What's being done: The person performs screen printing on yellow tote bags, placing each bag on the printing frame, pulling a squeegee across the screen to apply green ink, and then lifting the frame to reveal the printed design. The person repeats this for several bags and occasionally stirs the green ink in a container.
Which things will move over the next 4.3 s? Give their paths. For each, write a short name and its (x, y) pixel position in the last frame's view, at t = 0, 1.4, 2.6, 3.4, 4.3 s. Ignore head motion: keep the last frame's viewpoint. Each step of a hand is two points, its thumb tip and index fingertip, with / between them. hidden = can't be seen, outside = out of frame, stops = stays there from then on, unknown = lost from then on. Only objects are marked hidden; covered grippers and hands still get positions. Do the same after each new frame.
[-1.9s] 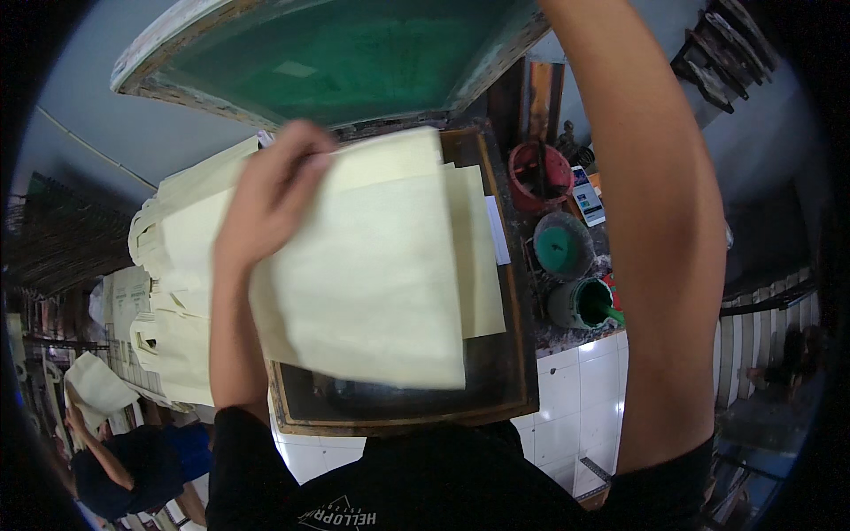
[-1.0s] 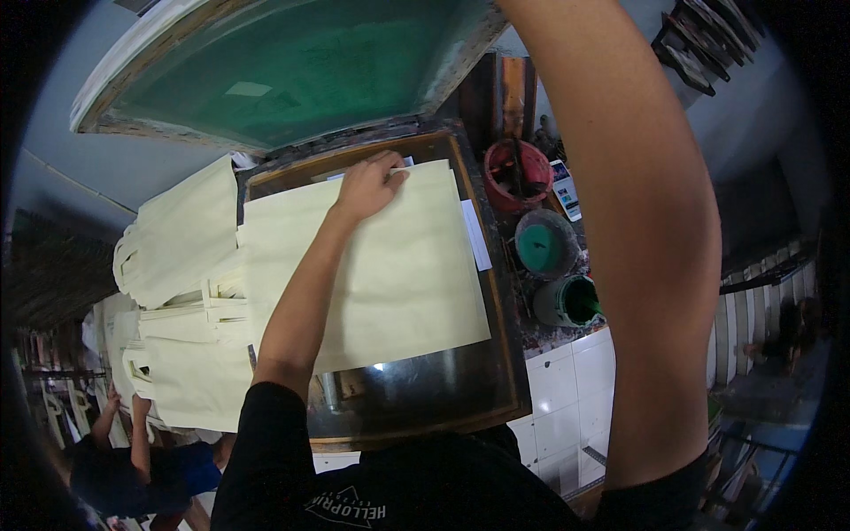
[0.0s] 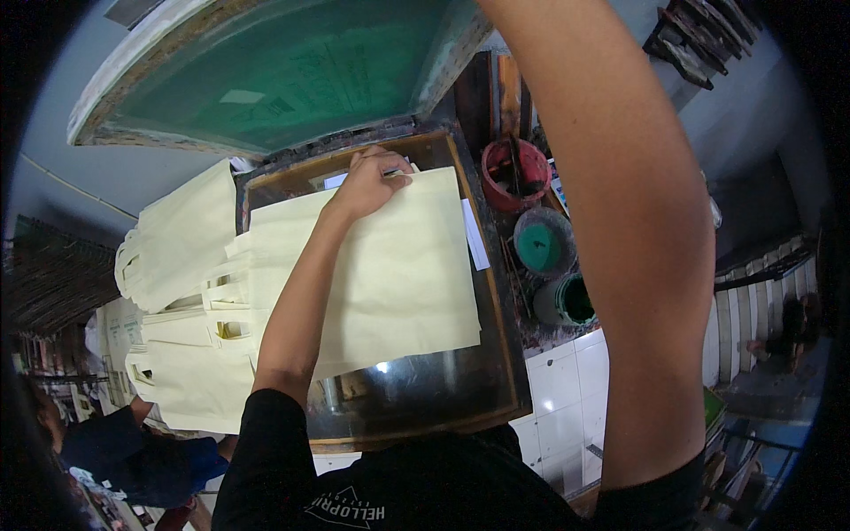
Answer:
green screen printing frame: (286, 73) (279, 75) (375, 248) (381, 251) (366, 260)
metal squeegee with inky blade: hidden hidden (361, 331) (336, 219) (334, 192)
yellow tote bag: (365, 272) (361, 270) (262, 309) stops
left hand: (401, 174)/(404, 168) (460, 220)/(420, 175) (378, 381)/(391, 388) (382, 392)/(392, 391) (307, 200)/(303, 192)
right hand: outside outside (399, 334)/(410, 322) (359, 225)/(376, 204) (348, 197)/(382, 173)

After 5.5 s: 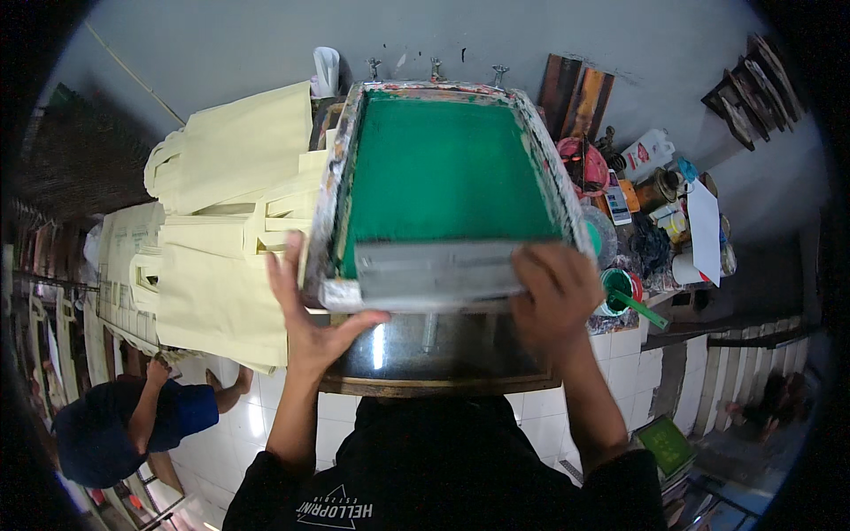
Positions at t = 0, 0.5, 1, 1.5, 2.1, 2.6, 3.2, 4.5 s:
green screen printing frame: (441, 189) (461, 53) (463, 24) (461, 14) (460, 21) (457, 56) (442, 197) (442, 206)
metal squeegee with inky blade: (445, 269) outside hidden hidden hidden outside (434, 251) (428, 124)
yellow tote bag: (305, 199) (425, 215) (254, 217) (82, 314) (82, 314) (82, 314) hidden hidden
yellow tote bag: hidden hidden (434, 224) (421, 222) (422, 218) (424, 213) (315, 223) (315, 223)
left hand: (385, 314)/(279, 249) (335, 235)/(317, 213) (304, 188)/(280, 167) (527, 194)/(502, 148) unknown
right hand: (513, 276)/(518, 256) outside outside outside outside outside (475, 263)/(488, 261) (435, 134)/(468, 125)

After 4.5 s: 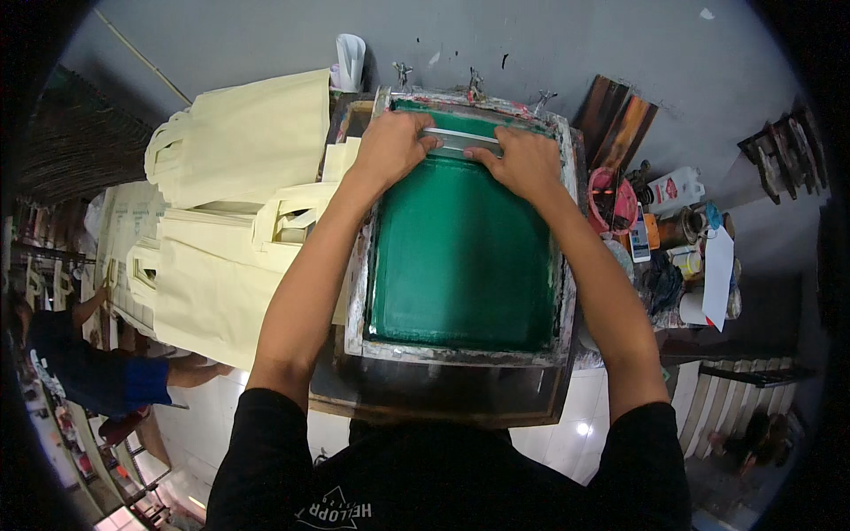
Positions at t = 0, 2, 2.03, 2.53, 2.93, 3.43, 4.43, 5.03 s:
green screen printing frame: (465, 232) (543, 56) (540, 54) (543, 40) (542, 33) (550, 39) (553, 40) (562, 72)
yellow tote bag: (335, 170) (465, 228) (464, 227) (272, 261) (238, 297) (238, 297) hidden hidden
yellow tote bag: hidden (478, 299) (478, 299) (478, 299) (435, 239) (438, 245) (445, 233) (438, 233)
left hand: (438, 140)/(431, 126) (361, 255)/(333, 247) (359, 257)/(332, 250) (214, 202)/(189, 187) (526, 181)/(533, 157) (538, 179)/(541, 177) (560, 232)/(540, 173) (563, 209)/(538, 143)
right hand: (468, 153)/(503, 145) outside outside unknown

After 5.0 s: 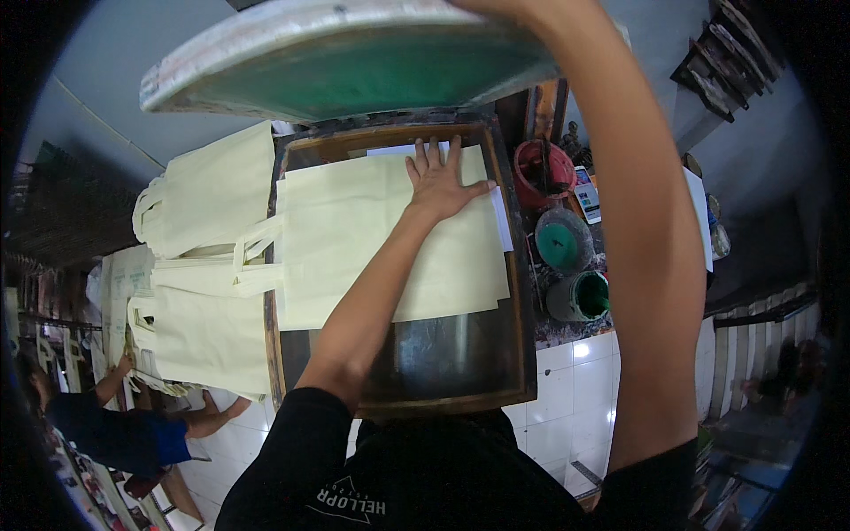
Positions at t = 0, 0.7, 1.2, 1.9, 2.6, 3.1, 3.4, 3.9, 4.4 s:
green screen printing frame: (365, 64) (398, 224) (399, 225) (390, 226) (390, 226) (390, 226) (390, 226) (360, 168) (386, 61)
metal squeegee with inky blade: hidden (392, 275) (387, 237) (374, 140) (387, 233) (391, 305) (413, 259) (449, 12) outside
yellow tote bag: (388, 239) (285, 251) (285, 251) (285, 251) (285, 251) (285, 251) (285, 251) (285, 251) (361, 242)
yellow tote bag: hidden hidden hidden hidden hidden hidden hidden (349, 328) (377, 278)
left hand: (491, 187)/(454, 135) (393, 345)/(402, 358) (395, 354)/(401, 362) (351, 155)/(338, 133) (358, 238)/(351, 230) (363, 323)/(350, 293) (356, 348)/(307, 296) (277, 245)/(177, 197) (288, 262)/(272, 253)
right hand: outside (435, 285)/(436, 274) (424, 238)/(430, 233) (390, 153)/(421, 136) (403, 243)/(438, 227) (413, 307)/(445, 295) (430, 272)/(463, 263) outside/(527, 22) outside

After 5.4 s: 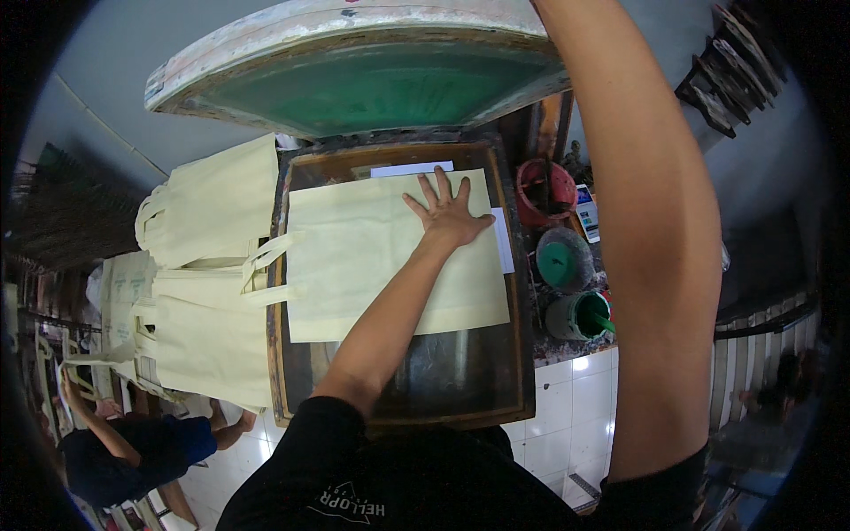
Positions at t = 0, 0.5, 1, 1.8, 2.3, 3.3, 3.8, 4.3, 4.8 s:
green screen printing frame: (372, 73) (357, 107) (403, 245) (393, 246) (393, 246) (393, 246) (393, 246) (374, 210) (400, 79)
metal squeegee with inky blade: outside (464, 8) (388, 124) (364, 147) (377, 169) (393, 338) (418, 272) (481, 61) outside
yellow tote bag: (396, 256) (388, 255) (268, 282) (268, 282) (268, 282) (268, 282) (268, 282) (268, 282) (362, 259)
left hand: (494, 221)/(462, 179) (488, 194)/(454, 158) (376, 372)/(394, 368) (333, 154)/(327, 138) (352, 174)/(345, 168) (363, 342)/(355, 337) (346, 371)/(290, 319) (282, 302)/(174, 252) (281, 282)/(264, 278)
right hand: outside outside (427, 138)/(450, 144) (391, 147)/(407, 140) (392, 179)/(428, 164) (414, 340)/(450, 325) (436, 286)/(456, 285) (517, 34)/(533, 42) unknown

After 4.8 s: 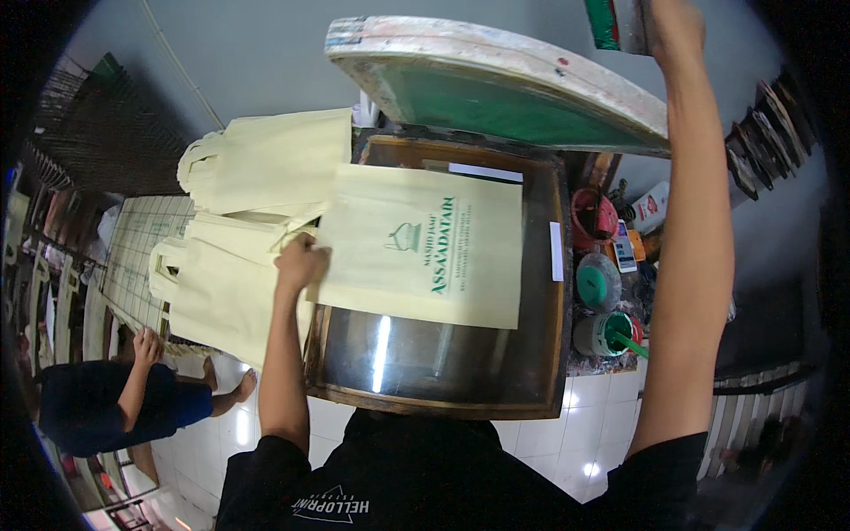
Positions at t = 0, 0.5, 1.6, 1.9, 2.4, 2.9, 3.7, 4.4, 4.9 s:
green screen printing frame: (498, 90) (513, 100) (474, 240) stops
metal squeegee with inky blade: (624, 24) (632, 19) (611, 287) (614, 259) (604, 268) (618, 277) stops
yellow tote bag: (418, 246) (211, 267) (131, 361) (131, 361) (131, 361) (131, 361) hidden hidden hidden
green ink stirring stick: (632, 345) (632, 345) (632, 345) (632, 345) (636, 339) (637, 343) (648, 343) (688, 333) (702, 313)
left hand: (333, 251)/(313, 244) (288, 216)/(279, 194) (596, 302)/(606, 272) (573, 271)/(569, 264) (587, 296)/(582, 285) (608, 306)/(603, 296) (602, 303)/(598, 294) (604, 299)/(601, 286) (607, 300)/(604, 288)
right hand: outside outside (620, 293)/(643, 277) (684, 288)/(699, 275) (644, 353)/(642, 347) (648, 365)/(651, 352) (660, 361)/(662, 350) (701, 351)/(703, 341) (717, 333)/(721, 324)

